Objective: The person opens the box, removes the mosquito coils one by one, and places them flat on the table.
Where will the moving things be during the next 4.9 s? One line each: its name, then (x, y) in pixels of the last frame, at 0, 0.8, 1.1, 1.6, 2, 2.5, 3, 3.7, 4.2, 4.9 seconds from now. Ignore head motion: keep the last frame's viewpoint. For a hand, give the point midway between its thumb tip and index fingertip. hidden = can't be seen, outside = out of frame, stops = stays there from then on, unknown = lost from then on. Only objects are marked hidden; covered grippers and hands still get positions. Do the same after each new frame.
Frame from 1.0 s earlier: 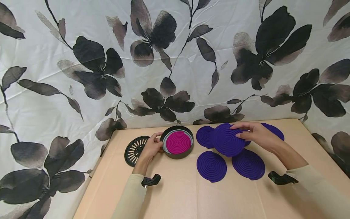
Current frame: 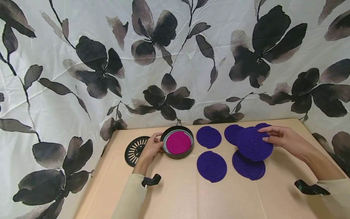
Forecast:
purple mosquito coil: (254, 144) (279, 130) (285, 124) (283, 140) (275, 166) (278, 168) (284, 152) (295, 151) stops
right hand: (263, 136) (276, 135) (278, 133) (285, 143) (290, 157) (290, 158) (288, 150) (288, 138) (275, 132) (251, 125)

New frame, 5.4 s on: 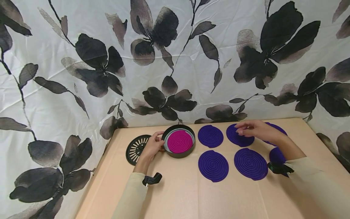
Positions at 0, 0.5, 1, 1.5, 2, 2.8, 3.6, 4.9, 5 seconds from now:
right hand: (239, 130) (222, 130) (207, 133) (195, 135) (185, 135) (176, 140) (175, 140) (183, 140) (184, 139)

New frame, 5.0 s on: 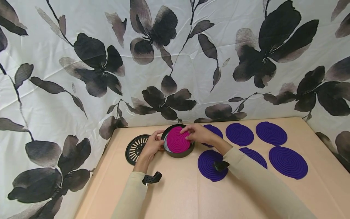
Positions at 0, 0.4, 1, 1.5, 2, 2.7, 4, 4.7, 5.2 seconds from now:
pink mosquito coil: (179, 139) (181, 136) (192, 137) (202, 141) (210, 147) (210, 161) (210, 187) (218, 194) (216, 207)
right hand: (183, 137) (186, 132) (198, 133) (208, 136) (216, 142) (216, 153) (213, 177) (220, 180) (219, 192)

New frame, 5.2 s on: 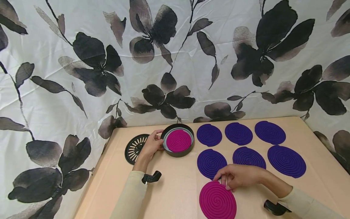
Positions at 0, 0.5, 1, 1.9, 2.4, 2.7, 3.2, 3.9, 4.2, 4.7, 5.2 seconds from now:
right hand: (221, 187) (220, 188) (211, 168) (188, 145) (181, 136) (178, 132) (174, 136) (177, 137) (178, 135) (179, 134) (181, 133)

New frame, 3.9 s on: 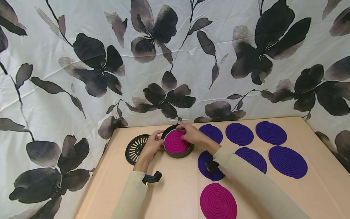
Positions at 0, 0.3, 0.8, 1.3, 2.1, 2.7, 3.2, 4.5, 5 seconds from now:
pink mosquito coil: (177, 142) (177, 140) (178, 139) (180, 138) (193, 137) (203, 135) (214, 144) (247, 165) (255, 176)
right hand: (178, 134) (178, 133) (179, 132) (181, 130) (193, 125) (204, 124) (215, 131) (243, 151) (252, 161)

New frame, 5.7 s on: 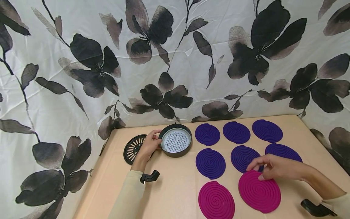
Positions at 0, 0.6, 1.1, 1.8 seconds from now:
pink mosquito coil: (259, 192) (262, 190) (263, 192) (261, 207)

